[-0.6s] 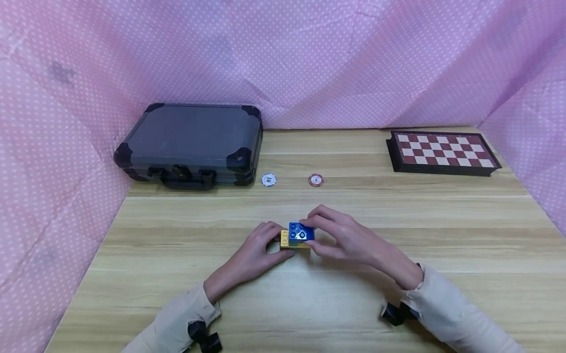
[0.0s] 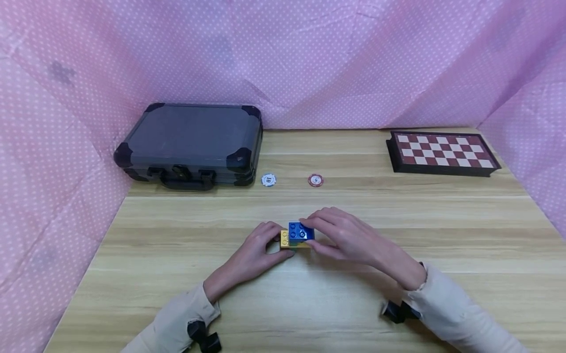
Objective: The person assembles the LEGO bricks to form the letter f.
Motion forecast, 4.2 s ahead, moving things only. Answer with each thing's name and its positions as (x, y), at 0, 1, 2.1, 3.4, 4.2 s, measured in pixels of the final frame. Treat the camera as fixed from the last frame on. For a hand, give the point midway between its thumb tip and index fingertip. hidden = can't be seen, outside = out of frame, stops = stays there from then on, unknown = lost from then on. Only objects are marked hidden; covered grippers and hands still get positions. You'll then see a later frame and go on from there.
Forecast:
blue, yellow and green LEGO assembly: (297, 236) (297, 236) (297, 237) (295, 216) (294, 211)
left hand: (290, 247) (290, 246) (289, 245) (280, 218) (280, 213)
right hand: (302, 237) (302, 239) (309, 244) (304, 221) (303, 214)

